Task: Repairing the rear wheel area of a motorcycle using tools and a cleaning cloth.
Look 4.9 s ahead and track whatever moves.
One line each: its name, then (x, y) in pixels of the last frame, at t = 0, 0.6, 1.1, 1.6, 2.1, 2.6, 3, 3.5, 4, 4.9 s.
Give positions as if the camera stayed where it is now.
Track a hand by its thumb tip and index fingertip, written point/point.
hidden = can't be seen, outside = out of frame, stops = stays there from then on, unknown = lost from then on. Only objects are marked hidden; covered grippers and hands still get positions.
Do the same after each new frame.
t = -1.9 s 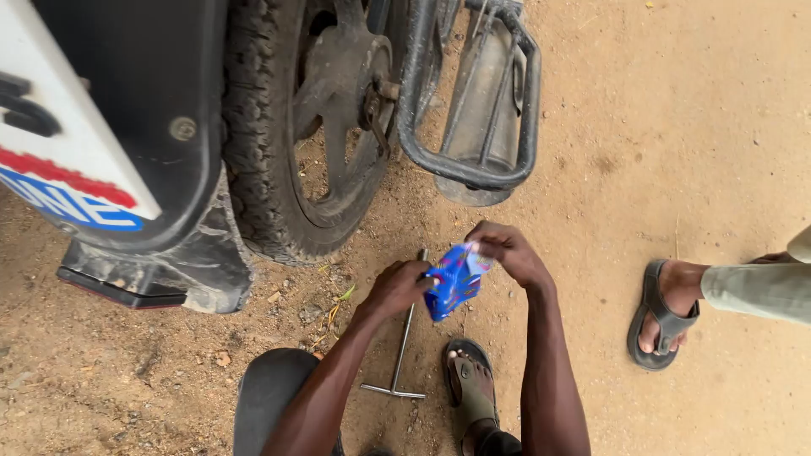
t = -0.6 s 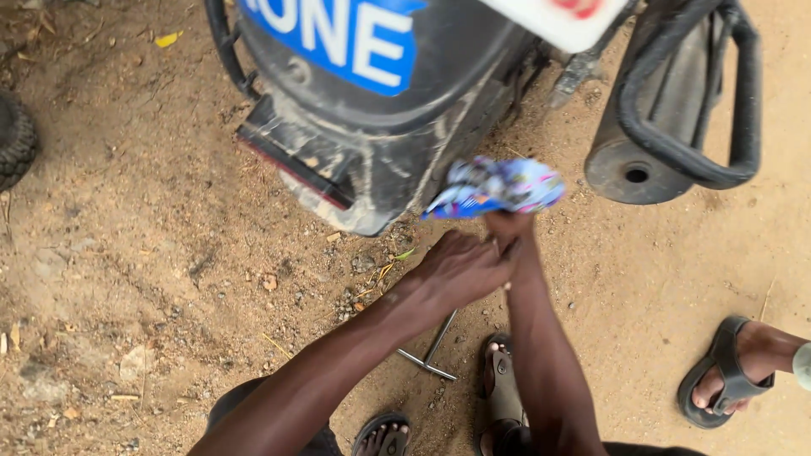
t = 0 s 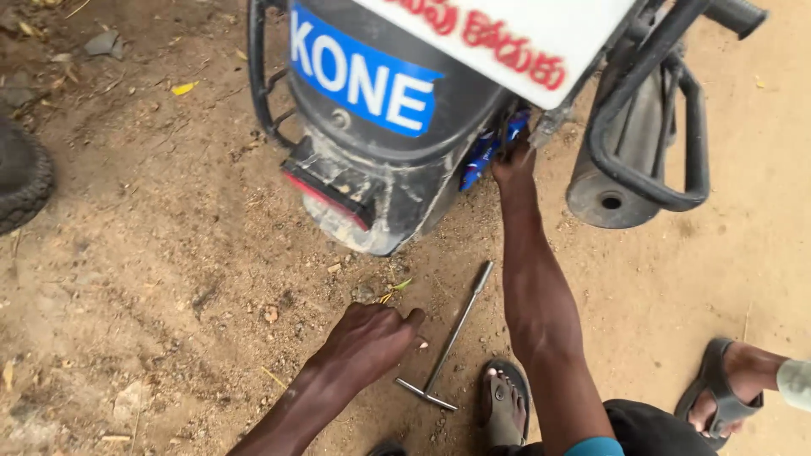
blue patterned cloth: (492, 147) (499, 153) (516, 150) (524, 157) (510, 190) (500, 203) (475, 241) (522, 264) (494, 274) (447, 291)
left hand: (418, 319)/(391, 358) (443, 312)/(421, 340) (494, 293)/(490, 283) (494, 287)/(495, 278) (510, 285)/(508, 273) (516, 292)/(510, 281) (485, 281)/(481, 284) (490, 257)/(489, 253) (500, 275)/(490, 281) (509, 297)/(511, 308)
right hand: (528, 122)/(513, 111) (552, 118)/(538, 112) (584, 106)/(556, 93) (597, 128)/(554, 113) (554, 131)/(540, 124) (532, 155)/(524, 140) (483, 237)/(475, 230) (557, 251)/(540, 240) (527, 254)/(510, 261) (490, 263)/(475, 263)

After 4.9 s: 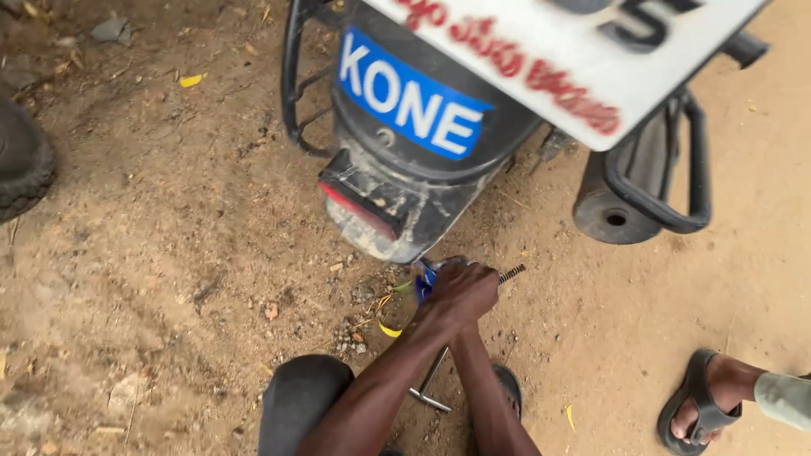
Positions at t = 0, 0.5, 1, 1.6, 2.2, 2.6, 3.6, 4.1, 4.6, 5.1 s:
blue patterned cloth: (424, 281) (508, 224) hidden hidden hidden hidden (491, 233) (494, 232) (517, 264) (523, 279)
metal coil spring: (509, 275) (489, 286) (467, 299) (438, 291) (448, 294) (451, 295) (473, 293) (482, 242) (502, 219) (498, 254)
left hand: (480, 290)/(481, 299) (496, 299)/(483, 292) (447, 313)/(434, 309) (414, 303)/(412, 288) (424, 302)/(419, 306) (427, 300)/(419, 314) (454, 295)/(439, 325) (469, 267)/(461, 262) (501, 242)/(486, 234) (493, 277)/(493, 279)
right hand: (467, 257)/(453, 257) (536, 209)/(518, 197) (558, 126)/(542, 118) (516, 149)/(499, 140) (537, 117)/(518, 108) (536, 120)/(516, 112) (485, 197)/(491, 180) (501, 232)/(463, 221) (519, 255)/(510, 244) (521, 252)/(514, 250)

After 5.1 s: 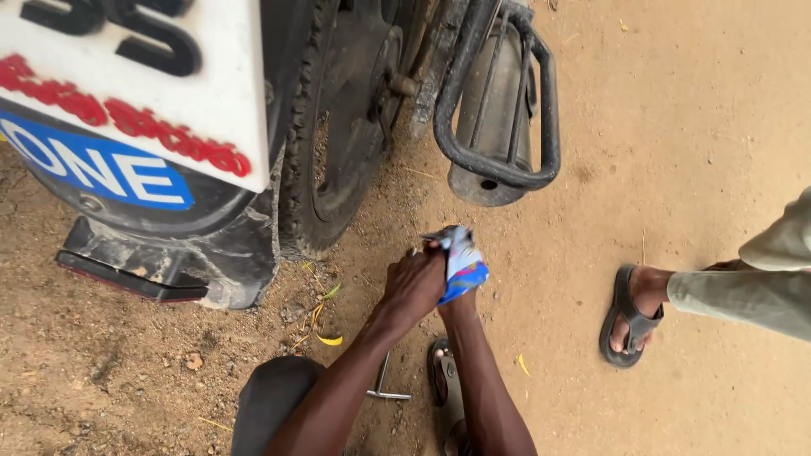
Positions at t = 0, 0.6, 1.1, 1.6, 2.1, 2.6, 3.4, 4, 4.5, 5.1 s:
blue patterned cloth: (461, 263) (467, 253) (456, 262) (456, 258) (441, 261) (429, 259) (407, 270) (420, 264) (414, 261) (408, 256)
metal coil spring: (432, 244) (440, 242) (433, 245) (426, 248) (414, 243) (405, 237) (406, 240) (407, 243) hidden hidden
left hand: (432, 269)/(433, 270) (433, 262)/(423, 268) (434, 266)/(419, 267) (421, 258)/(410, 247) (383, 253)/(391, 250) (400, 248)/(390, 249) (370, 252)/(376, 249) (401, 258)/(394, 257) (386, 256)/(382, 260) (388, 245)/(384, 245)
right hand: (453, 237)/(445, 237) (457, 232)/(451, 236) (466, 233)/(458, 235) (460, 235)/(448, 231) (444, 242)/(435, 232) (447, 238)/(434, 232) (407, 244)/(400, 244) (424, 240)/(416, 237) (410, 241)/(404, 241) (405, 238)/(400, 235)

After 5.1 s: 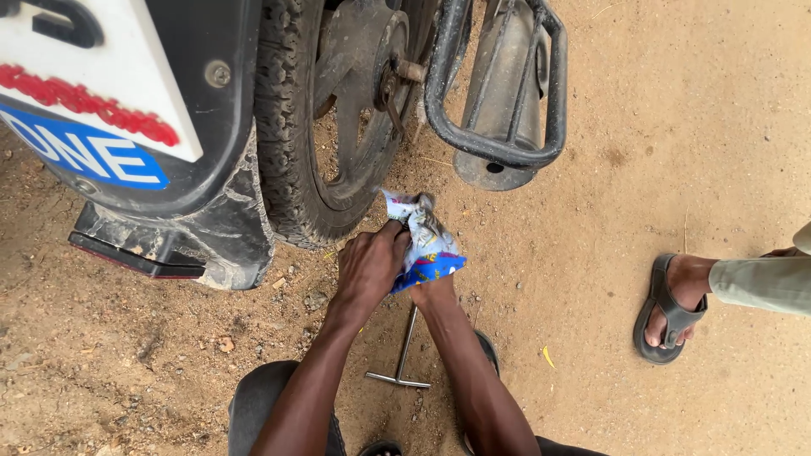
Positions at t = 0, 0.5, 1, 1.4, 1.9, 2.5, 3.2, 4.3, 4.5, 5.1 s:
blue patterned cloth: (424, 246) (430, 240) (437, 245) (436, 243) (430, 242) (417, 266) (416, 251) (423, 252) (422, 254) (425, 237)
metal coil spring: hidden hidden (405, 226) (407, 225) (395, 226) (380, 226) (377, 230) (378, 205) (380, 207) (381, 215)
left hand: (402, 235)/(400, 235) (386, 234)/(385, 226) (399, 238)/(395, 231) (404, 236)/(395, 228) (396, 225)/(400, 214) (372, 201)/(375, 200) (357, 199)/(369, 212) (390, 204)/(388, 212) (393, 206)/(392, 216) (395, 208)/(383, 214)
right hand: (421, 228)/(415, 225) (409, 243)/(419, 229) (429, 233)/(428, 224) (440, 234)/(434, 227) (417, 233)/(415, 220) (411, 250)/(405, 255) (431, 231)/(418, 218) (426, 244)/(423, 246) (427, 235)/(421, 233) (429, 235)/(426, 235)

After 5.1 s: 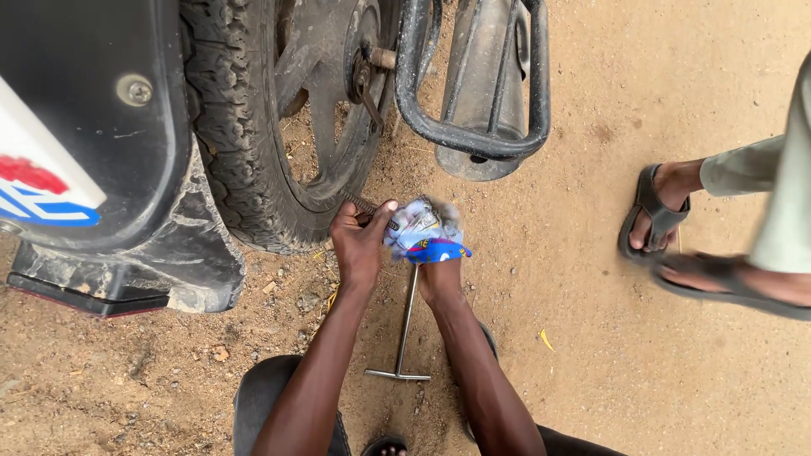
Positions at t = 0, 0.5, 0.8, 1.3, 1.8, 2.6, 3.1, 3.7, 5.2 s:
blue patterned cloth: (424, 232) (423, 244) (420, 248) (413, 246) (417, 233) (403, 239) (399, 246) (410, 231) (401, 228)
metal coil spring: (378, 214) (378, 208) (387, 222) (379, 211) (371, 199) (354, 201) (358, 201) (362, 201) hidden
left hand: (392, 206)/(379, 213) (394, 209)/(396, 218) (390, 205)/(388, 215) (372, 201)/(380, 208) (387, 203)/(388, 204) (365, 210)/(360, 201) (374, 209)/(383, 202) (371, 211)/(373, 207) (377, 215)/(371, 205)
right hand: (428, 230)/(425, 230) (405, 250)/(402, 255) (429, 217)/(417, 216) (411, 226)/(397, 219) (402, 240)/(400, 245) (381, 233)/(377, 234) (374, 251)/(375, 240) (407, 220)/(394, 196) (390, 228)/(391, 213)

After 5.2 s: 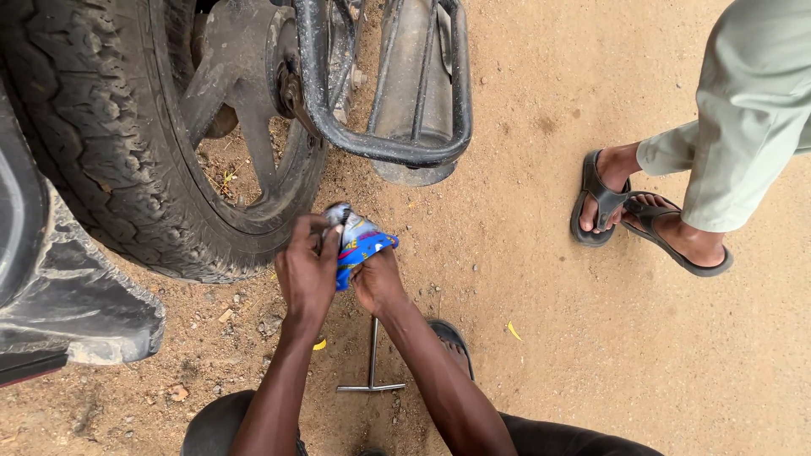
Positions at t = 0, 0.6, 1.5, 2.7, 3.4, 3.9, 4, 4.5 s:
blue patterned cloth: (357, 242) (365, 241) (343, 227) (369, 256) (372, 254) (369, 255) (373, 255) (359, 252)
metal coil spring: hidden hidden hidden (315, 254) (323, 247) (331, 252) hidden hidden
left hand: (329, 231)/(322, 222) (336, 231)/(331, 220) (310, 226)/(306, 210) (297, 203)/(296, 177) (312, 216)/(317, 193) (312, 220)/(313, 196) (323, 221)/(325, 204) (319, 228)/(324, 213)
right hand: (345, 243)/(346, 227) (351, 235)/(355, 223) (324, 234)/(322, 229) (346, 263)/(355, 231) (398, 217)/(355, 217) (362, 239)/(354, 229) (353, 242)/(346, 230) (336, 246)/(345, 227)

